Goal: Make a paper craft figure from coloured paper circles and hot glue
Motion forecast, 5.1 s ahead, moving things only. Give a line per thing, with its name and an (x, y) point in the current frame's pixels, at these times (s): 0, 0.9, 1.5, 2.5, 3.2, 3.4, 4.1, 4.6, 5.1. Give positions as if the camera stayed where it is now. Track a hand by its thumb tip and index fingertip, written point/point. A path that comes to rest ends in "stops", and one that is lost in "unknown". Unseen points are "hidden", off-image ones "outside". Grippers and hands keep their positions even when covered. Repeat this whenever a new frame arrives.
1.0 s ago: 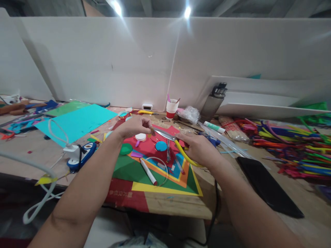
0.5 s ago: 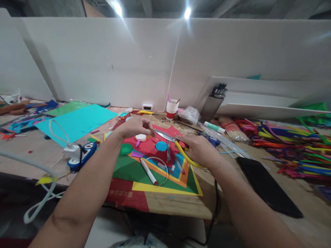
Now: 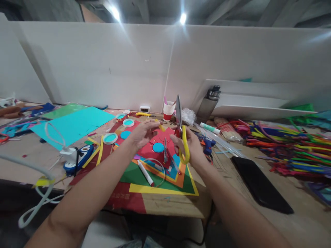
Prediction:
yellow-handled scissors: (183, 131) (188, 131) (177, 137) (185, 133) (171, 142) stops
small yellow paper strip: (161, 128) (170, 131) (152, 121) (159, 125) (149, 121) stops
left hand: (159, 122)/(157, 122) (172, 130)/(168, 132) (151, 116)/(148, 118) (160, 123)/(158, 126) (146, 117)/(146, 118) stops
right hand: (171, 136)/(172, 129) (174, 135)/(178, 128) (170, 139)/(170, 140) (174, 136)/(174, 131) (166, 146)/(171, 152) stops

